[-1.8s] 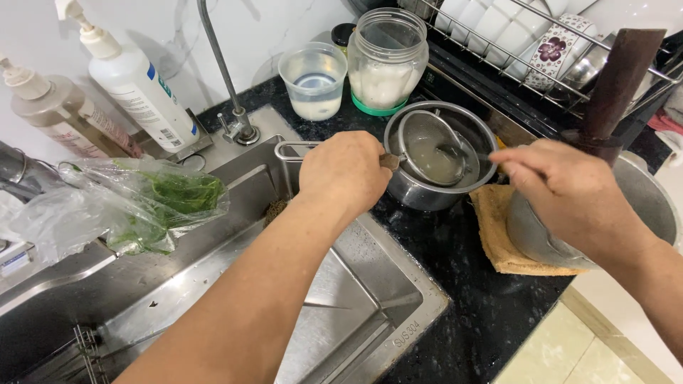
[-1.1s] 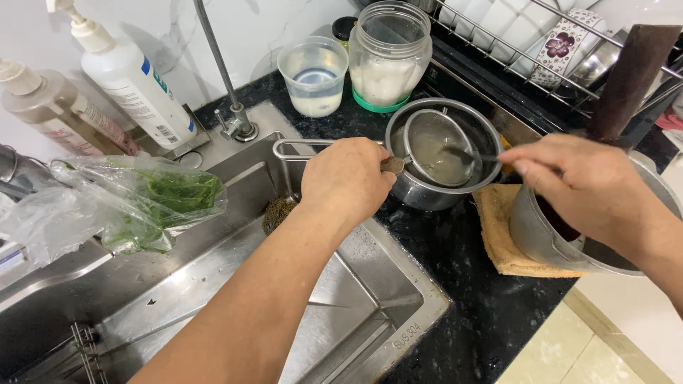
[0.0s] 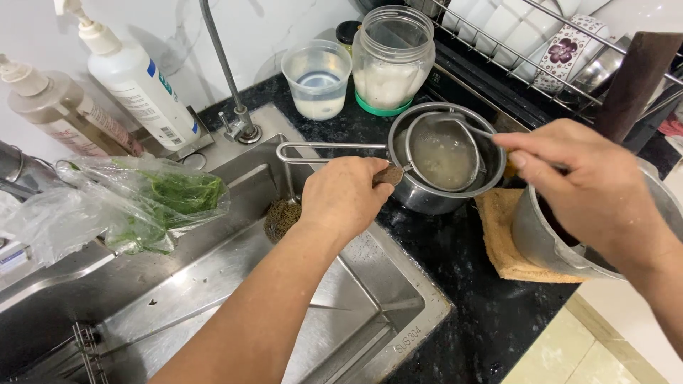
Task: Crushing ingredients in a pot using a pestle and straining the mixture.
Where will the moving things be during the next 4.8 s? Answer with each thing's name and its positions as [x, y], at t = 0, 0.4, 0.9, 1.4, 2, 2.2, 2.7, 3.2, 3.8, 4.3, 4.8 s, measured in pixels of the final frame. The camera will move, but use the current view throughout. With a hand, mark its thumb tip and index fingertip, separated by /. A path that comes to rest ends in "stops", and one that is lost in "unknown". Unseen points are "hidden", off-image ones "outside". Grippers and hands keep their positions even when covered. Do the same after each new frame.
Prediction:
mesh strainer with wooden handle: [442, 151] [440, 152] [440, 152] [438, 152] [439, 149] [438, 147] [439, 147] [443, 103] [487, 82] [485, 104] [471, 104]
metal spoon: [482, 133] [462, 171] [468, 182] [489, 186] [486, 161] [486, 159] [484, 163] [577, 114] [521, 158] [542, 134] [543, 183]
left hand: [387, 189]/[386, 169] [386, 189]/[384, 168] [385, 188]/[383, 171] [383, 189]/[382, 168] [382, 189]/[382, 165] [382, 188]/[382, 164] [382, 187]/[381, 166] [376, 163]/[373, 131] [419, 178]/[404, 145] [431, 198]/[413, 168] [424, 195]/[404, 168]
right hand: [517, 162]/[501, 144] [493, 195]/[472, 175] [495, 208]/[472, 184] [481, 191]/[466, 173] [519, 166]/[507, 153] [519, 169]/[507, 155] [522, 168]/[511, 157] [643, 147]/[620, 121] [541, 233]/[530, 217] [554, 216]/[539, 219] [563, 217]/[544, 222]

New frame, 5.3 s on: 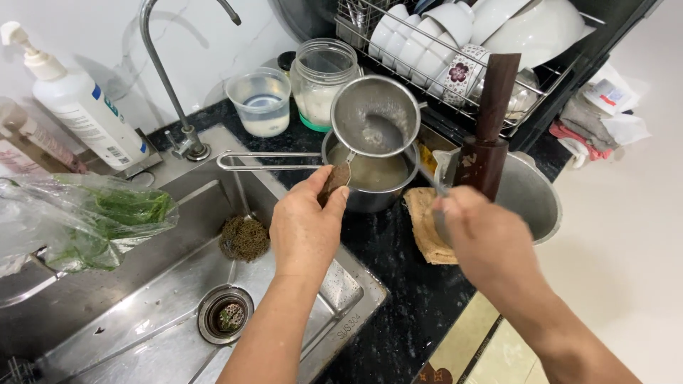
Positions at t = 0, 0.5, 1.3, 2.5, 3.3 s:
mesh strainer with wooden handle: [375, 116] [378, 115] [377, 113] [386, 100] [369, 111]
metal spoon: [415, 162] [448, 146] [422, 165] [401, 201] [382, 182]
right hand: [453, 196]/[446, 203] [465, 199]/[455, 201] [461, 204]/[456, 208] [428, 210]/[402, 231] [429, 196]/[414, 237]

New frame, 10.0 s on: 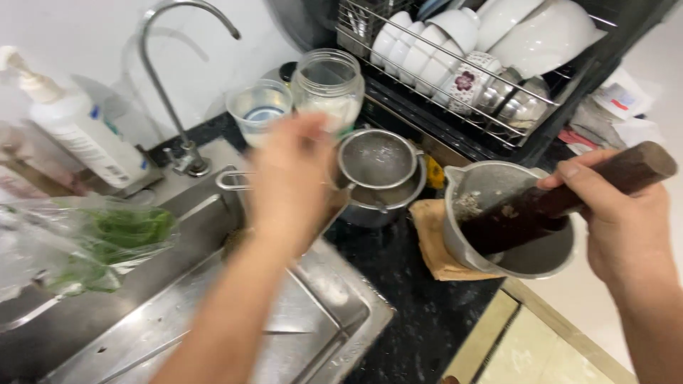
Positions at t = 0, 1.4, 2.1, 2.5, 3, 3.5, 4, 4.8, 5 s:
dark wooden pestle: [555, 203] [551, 186] [541, 195] [543, 193] [538, 194] [543, 198] stops
clear plastic measuring cup: [259, 109] hidden [243, 95] [315, 88] [417, 141] [437, 150] [430, 150] [433, 141] [434, 137]
right hand: [570, 166]/[573, 165] [555, 153]/[560, 150] [549, 153]/[554, 148] [543, 151]/[545, 158] [539, 152]/[538, 158] [552, 157]/[552, 164] stops

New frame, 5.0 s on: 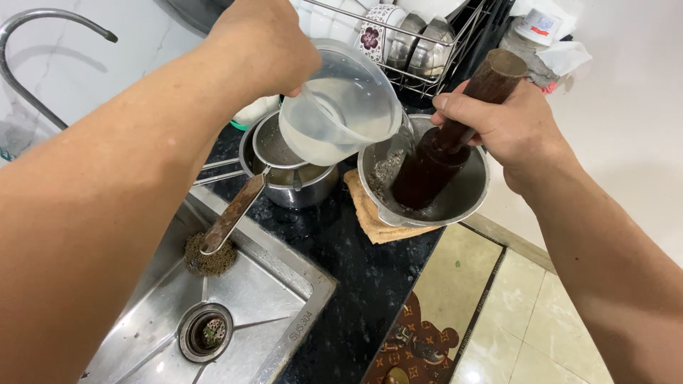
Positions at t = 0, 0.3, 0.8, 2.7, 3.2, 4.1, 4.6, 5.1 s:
dark wooden pestle: [448, 139] [451, 139] [454, 139] [476, 157] [465, 141] [466, 144] [444, 159] [426, 159]
clear plastic measuring cup: [337, 105] [307, 84] [164, 91] [164, 145] stops
gray metal mortar pot with spout: [424, 171] [424, 171] [424, 171] [424, 171] [430, 191] [435, 194] [431, 194] [419, 196]
left hand: [281, 86]/[278, 75] [250, 60]/[244, 72] [101, 90]/[107, 99] [392, 225]/[380, 197] [380, 232]/[398, 221] [441, 255]/[437, 257] [441, 254]/[436, 257] [433, 258]/[430, 251]
right hand: [445, 101]/[450, 108] [446, 102]/[453, 110] [448, 103]/[453, 109] [483, 135]/[482, 133] [479, 103]/[485, 100] [454, 113]/[469, 110] [430, 135]/[441, 124] [410, 136]/[423, 131]

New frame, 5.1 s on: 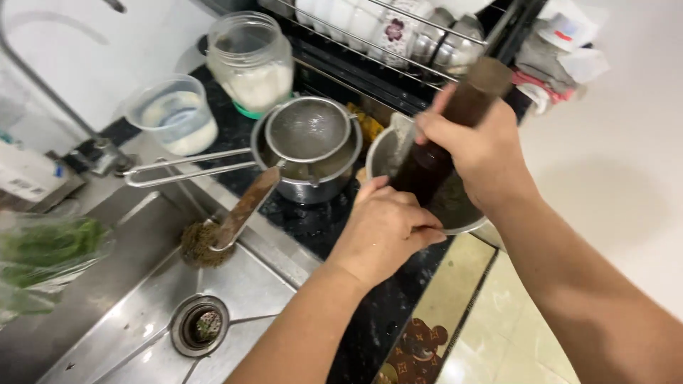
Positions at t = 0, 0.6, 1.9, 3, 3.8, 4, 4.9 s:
dark wooden pestle: [444, 139] [451, 124] [457, 141] [444, 147] [444, 145] [446, 143] [438, 141]
left hand: [440, 240]/[436, 234] [433, 235]/[431, 230] [466, 230]/[453, 227] [461, 228]/[449, 225] [462, 229]/[448, 230] stops
right hand: [431, 113]/[443, 109] [426, 114]/[438, 112] [435, 108]/[450, 110] [430, 111]/[441, 115] [429, 115]/[439, 115] [427, 112]/[435, 108] [417, 110]/[426, 106]

